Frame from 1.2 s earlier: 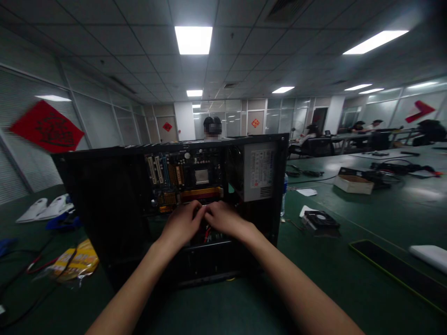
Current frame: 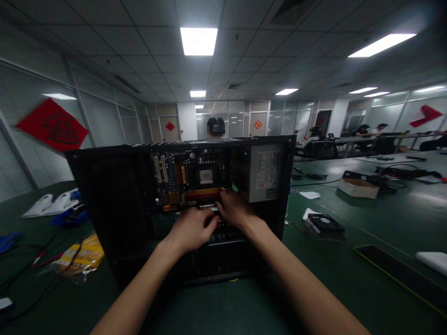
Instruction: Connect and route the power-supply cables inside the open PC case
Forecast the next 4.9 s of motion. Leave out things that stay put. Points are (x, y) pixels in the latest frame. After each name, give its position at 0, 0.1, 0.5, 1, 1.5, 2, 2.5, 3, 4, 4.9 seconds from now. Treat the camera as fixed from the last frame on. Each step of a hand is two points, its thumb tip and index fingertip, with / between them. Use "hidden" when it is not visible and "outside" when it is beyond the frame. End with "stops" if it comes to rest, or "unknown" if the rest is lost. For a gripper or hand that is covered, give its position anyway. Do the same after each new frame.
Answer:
multicolored power-supply cable bundle: (212, 221) (213, 222) (206, 229) (202, 222) (198, 217) (198, 209) (198, 214) (199, 222) (202, 224) (203, 224)
left hand: (217, 218)/(214, 224) (218, 219)/(214, 225) (220, 224)/(212, 234) (222, 234)/(212, 241) (186, 191)/(194, 192) (186, 197)/(196, 196) (199, 210)/(203, 207) (198, 204)/(201, 211) (201, 213)/(200, 211) (200, 214)/(201, 210)
right hand: (218, 201)/(220, 201) (219, 201)/(220, 201) (208, 213)/(207, 211) (204, 219)/(192, 207) (205, 205)/(204, 199) (212, 197)/(210, 193) (210, 206)/(211, 205) (210, 215)/(214, 213) (217, 217)/(214, 215) (214, 216)/(212, 215)

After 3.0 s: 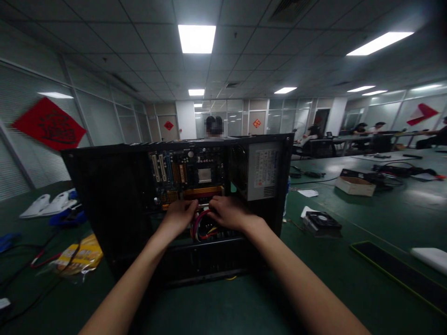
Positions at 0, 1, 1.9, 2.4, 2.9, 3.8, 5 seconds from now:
left hand: (197, 203)/(199, 210) (199, 212)/(198, 210) (199, 213)/(199, 209) (199, 213)/(199, 209) (200, 211)/(198, 208) (196, 213)/(197, 214) (179, 206)/(178, 204)
right hand: (208, 214)/(212, 212) (215, 216)/(212, 214) (212, 215)/(210, 214) (211, 211)/(208, 210) (208, 211)/(206, 208) (212, 215)/(209, 216) (202, 225)/(200, 229)

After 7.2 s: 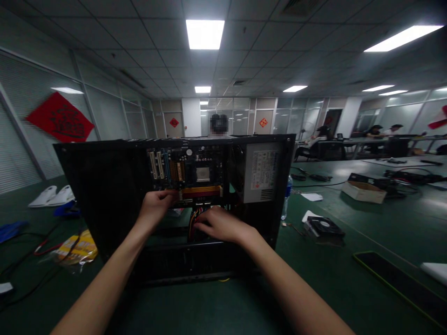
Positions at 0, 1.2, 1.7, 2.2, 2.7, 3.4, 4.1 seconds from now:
multicolored power-supply cable bundle: (193, 222) (198, 225) (201, 230) (197, 221) (189, 215) (193, 224) (194, 222)
left hand: (176, 195)/(179, 195) (199, 220)/(200, 222) (201, 220)/(201, 223) (207, 230)/(203, 217) (194, 208)/(197, 203) (195, 216)/(197, 213) (197, 213)/(195, 222)
right hand: (196, 227)/(194, 230) (201, 225)/(200, 229) (214, 236)/(220, 231) (209, 195)/(211, 207) (200, 217)/(195, 208) (206, 219)/(203, 216) (209, 211)/(207, 210)

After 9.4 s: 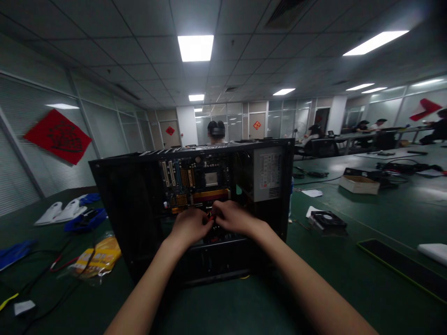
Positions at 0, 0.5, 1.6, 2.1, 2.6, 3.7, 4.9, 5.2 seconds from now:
multicolored power-supply cable bundle: (212, 223) (213, 226) (211, 217) (211, 226) (207, 214) (210, 222) stops
left hand: (212, 220)/(208, 224) (211, 221)/(213, 219) (218, 220)/(215, 212) (224, 225)/(225, 204) (216, 214)/(214, 198) (209, 212)/(208, 221) stops
right hand: (217, 218)/(214, 215) (211, 218)/(212, 218) (221, 190)/(220, 200) (215, 215)/(205, 201) (215, 206)/(212, 202) (220, 213)/(218, 211) stops

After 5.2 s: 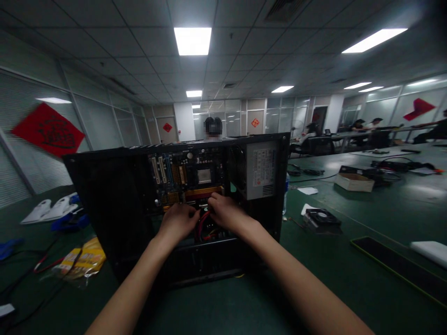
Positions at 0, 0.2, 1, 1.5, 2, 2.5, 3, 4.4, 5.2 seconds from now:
multicolored power-supply cable bundle: (201, 222) (202, 223) (201, 223) (201, 225) (201, 226) (203, 221) (203, 216) (207, 225) (185, 212)
left hand: (200, 212)/(198, 221) (201, 213)/(198, 222) (200, 213)/(200, 222) (198, 214)/(198, 223) (200, 214)/(199, 223) (206, 220)/(200, 228) (206, 218)/(202, 224) (209, 215)/(205, 220) (196, 198)/(194, 193)
right hand: (213, 212)/(210, 211) (213, 214)/(210, 212) (207, 213)/(205, 210) (206, 211)/(203, 211) (206, 209)/(204, 209) (208, 210)/(206, 207) (211, 217)/(210, 217) (212, 224)/(217, 223) (206, 198)/(208, 206)

